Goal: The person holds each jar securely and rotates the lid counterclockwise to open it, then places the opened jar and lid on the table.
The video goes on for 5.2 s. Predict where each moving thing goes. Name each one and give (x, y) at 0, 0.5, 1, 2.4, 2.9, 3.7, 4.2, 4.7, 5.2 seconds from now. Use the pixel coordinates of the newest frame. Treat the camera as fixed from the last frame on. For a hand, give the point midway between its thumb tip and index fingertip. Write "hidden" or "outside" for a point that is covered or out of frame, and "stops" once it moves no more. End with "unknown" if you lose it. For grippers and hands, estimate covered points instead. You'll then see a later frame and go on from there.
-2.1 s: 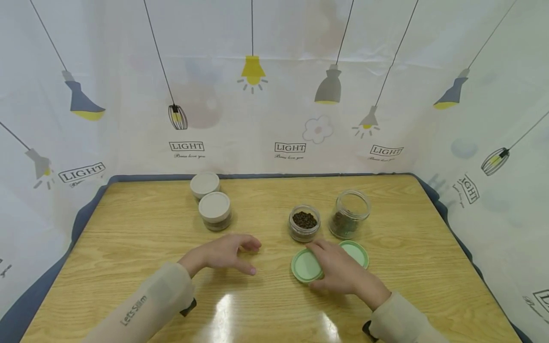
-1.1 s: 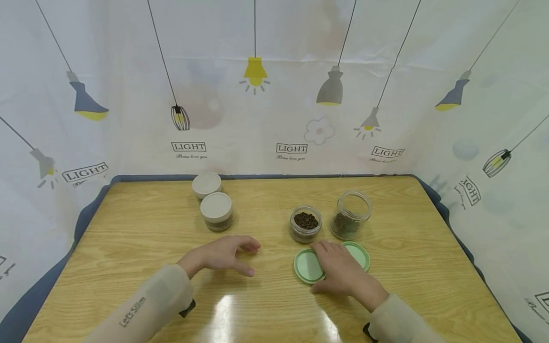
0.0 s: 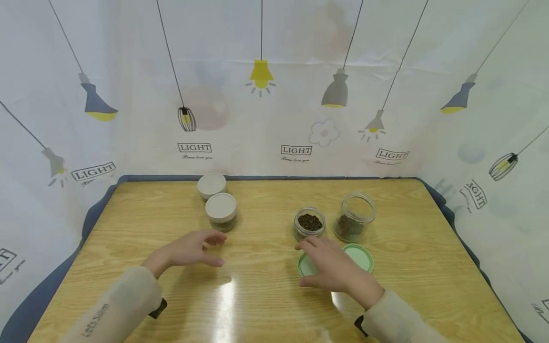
small clear jar of coffee beans: (223, 219) (223, 219) (223, 219) (223, 218) (223, 219) (224, 221) (237, 234) (248, 247) (262, 260)
off-white round lid: (220, 206) (220, 206) (220, 206) (221, 207) (221, 208) (223, 210) (235, 222) (247, 234) (262, 247)
left hand: (228, 245) (217, 234) (215, 220) (228, 212) (227, 213) (229, 217) (240, 228) (250, 240) (264, 252)
right hand: (296, 260) (283, 260) (274, 258) unknown

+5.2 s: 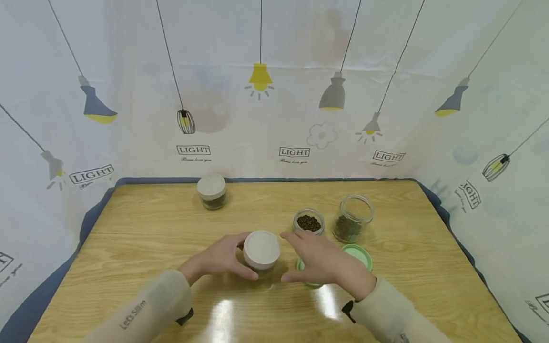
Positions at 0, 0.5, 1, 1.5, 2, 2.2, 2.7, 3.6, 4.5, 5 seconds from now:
off-white round lid: (262, 248) (270, 252) (272, 255) (272, 256) (271, 256) (271, 258) (270, 262) (270, 260) (270, 263) (270, 264)
left hand: (263, 253) (272, 258) (275, 259) (277, 262) (276, 262) (276, 264) stops
right hand: (281, 251) (269, 245) (266, 252) (268, 252) (269, 254) (268, 256) (266, 260) (267, 256) (265, 261) (265, 263)

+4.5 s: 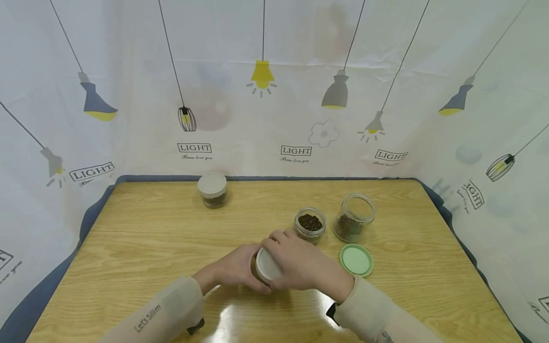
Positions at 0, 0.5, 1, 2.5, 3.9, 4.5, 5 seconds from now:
right hand: (266, 260) (266, 262) (266, 255) (260, 250) (265, 262) (262, 248) (264, 253)

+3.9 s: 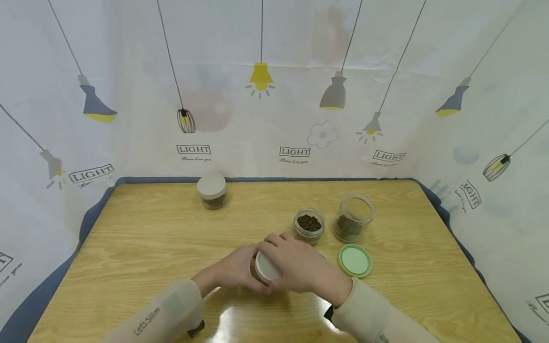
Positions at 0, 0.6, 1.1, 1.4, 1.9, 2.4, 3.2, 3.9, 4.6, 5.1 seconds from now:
right hand: (264, 263) (261, 249) (263, 253) (266, 256) (266, 262) (258, 249) (267, 258) (263, 263) (261, 255) (265, 258)

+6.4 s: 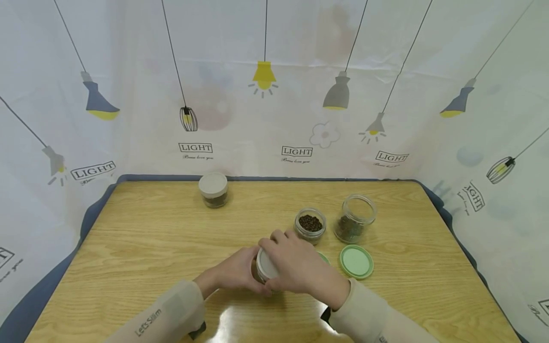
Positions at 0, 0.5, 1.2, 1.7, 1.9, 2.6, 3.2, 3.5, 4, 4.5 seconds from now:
small clear jar of coffee beans: (265, 270) (265, 270) (267, 256) (269, 239) (270, 233) (271, 226) stops
off-white round lid: (271, 262) (273, 260) (291, 262) (294, 271) (293, 272) (292, 279) (287, 283) stops
left hand: (276, 270) (277, 268) (276, 254) (273, 237) (273, 231) (274, 224) (274, 225) (274, 225) (273, 225) (264, 225)
right hand: (265, 262) (267, 256) (280, 258) (283, 267) (283, 270) (282, 277) (277, 280) stops

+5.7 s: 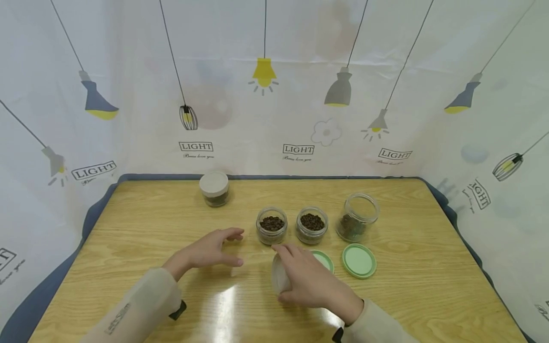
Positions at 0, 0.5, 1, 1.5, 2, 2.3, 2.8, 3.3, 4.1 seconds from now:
left hand: (245, 241) (239, 243) (238, 246) (239, 248) (239, 249) (239, 249) (238, 248) (233, 241) (218, 215)

